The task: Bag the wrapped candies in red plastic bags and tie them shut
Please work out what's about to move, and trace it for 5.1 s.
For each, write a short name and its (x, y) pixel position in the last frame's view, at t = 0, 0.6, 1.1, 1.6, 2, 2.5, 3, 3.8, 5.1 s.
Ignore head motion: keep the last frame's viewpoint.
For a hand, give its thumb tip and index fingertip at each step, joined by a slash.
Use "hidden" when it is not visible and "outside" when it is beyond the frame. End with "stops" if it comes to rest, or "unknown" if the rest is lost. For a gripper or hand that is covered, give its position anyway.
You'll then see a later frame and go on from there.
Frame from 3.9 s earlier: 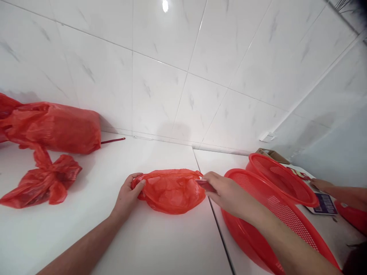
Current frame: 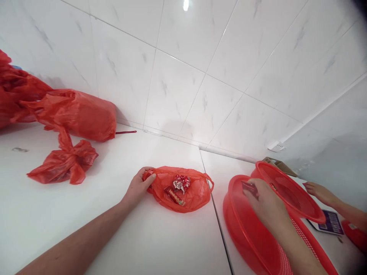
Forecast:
red plastic bag of candies: (180, 189) (180, 192) (180, 191) (179, 192) (177, 193) (180, 191) (179, 192) (179, 176) (179, 193)
red wrapped candy: (249, 188) (173, 190) (173, 190) (173, 190) (173, 190) hidden hidden hidden hidden
left hand: (156, 174)/(156, 173) (155, 175)/(155, 173) (154, 175)/(155, 173) (154, 177)/(155, 175) (152, 178)/(153, 174) (156, 183)/(155, 171) (160, 184)/(163, 174) (154, 155)/(152, 155) (174, 148)/(181, 131)
right hand: (244, 191)/(244, 189) (233, 184)/(234, 187) unknown

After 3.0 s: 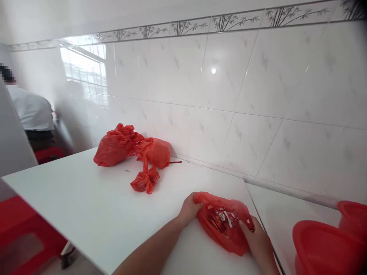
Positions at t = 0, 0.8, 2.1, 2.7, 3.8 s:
red plastic bag of candies: (224, 222) (215, 195) (227, 178) (229, 169) (226, 176)
left hand: (204, 205)/(205, 196) (198, 177)/(196, 176) (212, 166)/(216, 154) (218, 174)/(223, 173) (217, 180)/(219, 185)

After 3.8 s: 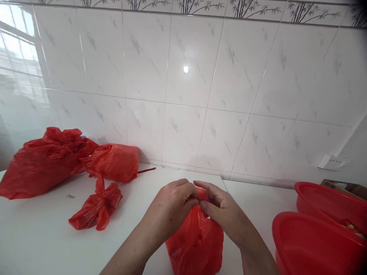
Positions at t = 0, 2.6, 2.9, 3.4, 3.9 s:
red plastic bag of candies: (195, 241) (122, 196) (42, 227) stops
left hand: (191, 199)/(194, 207) (107, 197)/(122, 186) (108, 224)/(116, 196) (105, 183)/(101, 173) (116, 171)/(109, 167)
right hand: (201, 198)/(194, 183) (216, 200)/(215, 201) stops

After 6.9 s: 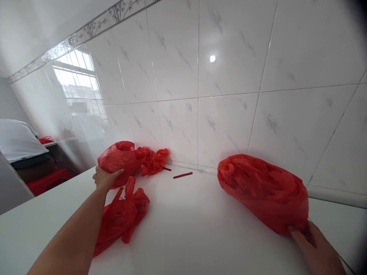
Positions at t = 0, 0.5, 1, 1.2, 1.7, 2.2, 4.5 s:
red bag stuffed with plastic bags: (264, 191) (263, 192) (258, 190) (256, 189) (261, 192) (255, 198) (252, 192)
large full red plastic bag: (119, 162) (129, 162) (140, 162) (144, 162) stops
right hand: (292, 223)/(294, 219) (292, 222)/(293, 220) (293, 223)/(291, 216) (299, 224)/(300, 215) (318, 264)/(319, 246) (270, 235)/(279, 215) outside

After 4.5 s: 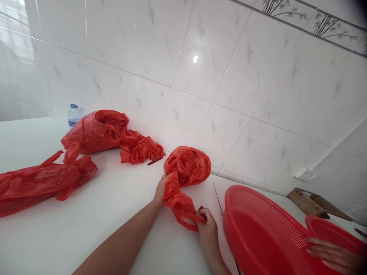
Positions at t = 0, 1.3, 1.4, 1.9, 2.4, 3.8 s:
empty red plastic bag: (181, 202) (199, 211) (197, 211) (190, 204) (192, 208) (190, 203)
left hand: (177, 178)/(178, 174) (183, 187)/(183, 184) (190, 195)/(186, 182) (174, 193)/(179, 181) (172, 187)/(170, 182) (168, 180)/(166, 177)
right hand: (196, 214)/(198, 219) (243, 207)/(229, 210) (239, 206)/(224, 205) (234, 205)/(224, 222) (231, 206)/(235, 223) (231, 207)/(224, 203)

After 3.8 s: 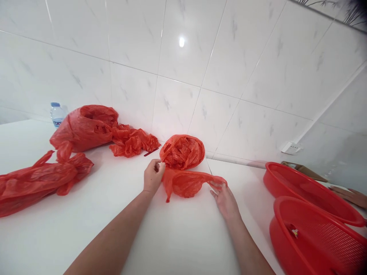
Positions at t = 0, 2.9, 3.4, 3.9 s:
empty red plastic bag: (187, 183) (188, 199) (193, 199) (186, 200)
right hand: (223, 182)/(217, 180) (205, 192)/(199, 188) (200, 200)/(203, 182) (203, 201)/(200, 190)

